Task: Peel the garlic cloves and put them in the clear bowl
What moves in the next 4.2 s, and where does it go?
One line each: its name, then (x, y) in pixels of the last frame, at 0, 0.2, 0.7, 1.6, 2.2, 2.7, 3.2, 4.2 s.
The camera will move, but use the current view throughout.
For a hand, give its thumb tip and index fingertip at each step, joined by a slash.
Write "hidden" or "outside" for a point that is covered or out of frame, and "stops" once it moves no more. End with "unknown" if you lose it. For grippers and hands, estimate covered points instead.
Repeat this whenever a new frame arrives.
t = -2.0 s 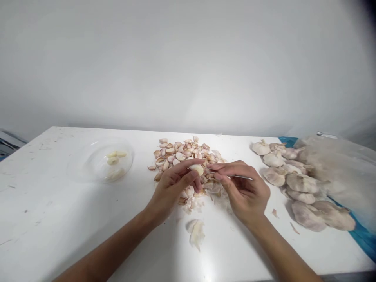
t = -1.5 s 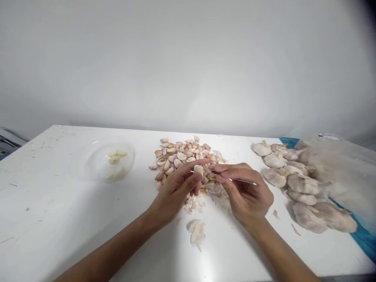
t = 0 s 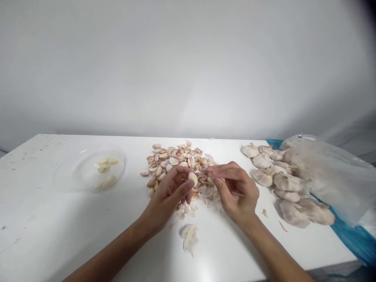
left hand: (192, 178)/(192, 177) (188, 174)/(188, 173) (191, 177)/(188, 175) (193, 182)/(188, 181) (190, 176)/(190, 173) (192, 178)/(191, 172) (191, 179)/(191, 172) (188, 171)/(190, 168)
right hand: (214, 179)/(216, 176) (214, 174)/(218, 169) (207, 178)/(209, 173) (209, 181)/(210, 177) (214, 172)/(218, 168) (210, 173)/(213, 169) (211, 178)/(213, 174) (213, 170)/(216, 168)

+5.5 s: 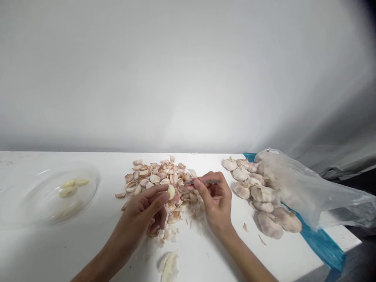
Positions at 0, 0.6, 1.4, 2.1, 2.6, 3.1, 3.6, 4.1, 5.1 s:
metal tweezers: (201, 182) (196, 189) (195, 189) (195, 189) (195, 186) (196, 189) (197, 186) (198, 188) (197, 189)
left hand: (171, 190)/(171, 186) (170, 190)/(167, 188) (172, 192)/(169, 193) (172, 194)/(168, 196) (171, 193)/(168, 195) (171, 193)/(170, 193) (168, 190)/(168, 196) (171, 191)/(168, 194) (171, 192)/(171, 191)
right hand: (196, 180)/(200, 181) (188, 192)/(192, 189) (189, 192)/(192, 187) (189, 191)/(193, 188) (190, 188)/(195, 186) (192, 190)/(195, 189) (191, 188)/(194, 185) (190, 191)/(194, 187) (191, 192)/(194, 189)

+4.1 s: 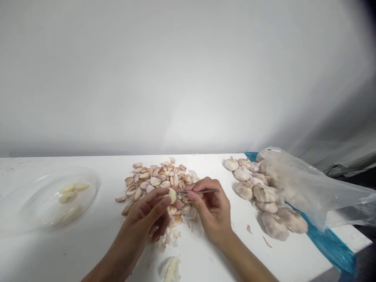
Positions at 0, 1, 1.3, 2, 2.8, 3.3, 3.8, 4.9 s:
metal tweezers: (199, 191) (197, 192) (199, 190) (198, 191) (198, 192) (200, 189) (205, 186) (199, 190)
left hand: (172, 196)/(169, 198) (171, 196)/(172, 194) (173, 197)/(172, 196) (174, 197)/(172, 197) (172, 195)/(168, 202) (172, 196)/(164, 217) (172, 198)/(164, 220) (175, 198)/(174, 189)
right hand: (191, 195)/(195, 191) (192, 196)/(194, 192) (193, 192)/(196, 190) (193, 195)/(196, 192) (192, 194)/(195, 191) (196, 192)/(199, 191) (201, 186)/(204, 186) (194, 193)/(195, 191)

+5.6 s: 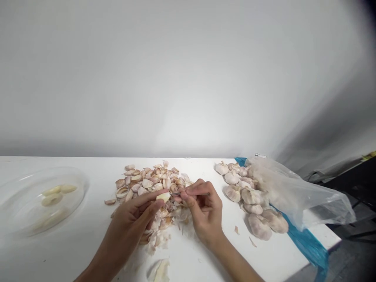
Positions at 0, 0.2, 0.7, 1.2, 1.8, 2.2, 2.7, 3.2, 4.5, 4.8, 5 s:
pale garlic clove: (163, 197) (163, 196) (152, 185) (157, 190) (159, 197) (159, 199) (159, 198) (160, 198) (154, 197) (148, 191) (149, 190)
metal tweezers: (189, 194) (190, 189) (175, 203) (191, 194) (186, 200) (187, 201) (189, 200) (188, 202) (185, 198) (171, 215) (178, 199)
left hand: (165, 199)/(165, 192) (162, 200)/(161, 192) (150, 189)/(153, 178) (155, 197)/(157, 186) (161, 202)/(166, 189) (163, 203)/(167, 187) (161, 200)/(166, 187) (162, 202)/(166, 187) (153, 196)/(166, 185) (143, 188)/(158, 179) (146, 189)/(160, 181)
right hand: (185, 195)/(189, 196) (187, 188)/(192, 190) (169, 207)/(171, 204) (184, 195)/(186, 192) (178, 207)/(179, 202) (180, 206)/(182, 201) (182, 206)/(184, 200) (180, 207)/(180, 201) (179, 201)/(183, 192) (166, 219)/(164, 216) (172, 206)/(172, 200)

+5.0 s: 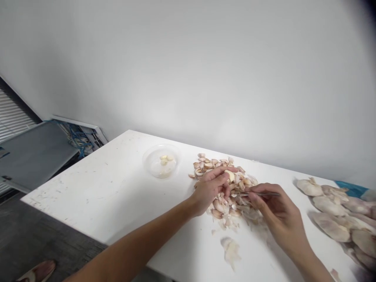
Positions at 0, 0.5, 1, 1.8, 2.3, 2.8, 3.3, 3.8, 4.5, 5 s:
pale garlic clove: (230, 175) (231, 177) (152, 159) hidden hidden hidden hidden hidden hidden hidden
metal tweezers: (258, 193) (263, 197) (267, 200) (262, 198) (282, 189) (284, 190) (283, 190) (279, 191) (271, 191) (279, 189)
garlic clove with pinkish skin: hidden hidden hidden hidden (236, 182) (247, 186) (248, 187) (249, 187) (236, 172) (245, 183)
left hand: (230, 173)/(239, 171) (237, 174)/(240, 175) (160, 158)/(160, 154) (218, 174)/(221, 173) (244, 173)/(239, 173) (250, 186)/(248, 183) (248, 186)/(254, 181) (254, 188)/(255, 181) (242, 174)/(240, 167) (252, 188)/(249, 179)

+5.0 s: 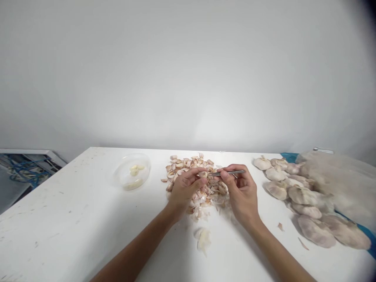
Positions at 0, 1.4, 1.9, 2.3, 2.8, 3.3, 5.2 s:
metal tweezers: (227, 173) hidden hidden hidden (220, 178) (228, 174) (218, 183)
garlic clove with pinkish skin: (203, 175) hidden hidden (195, 171) (179, 161) (201, 168) (187, 179)

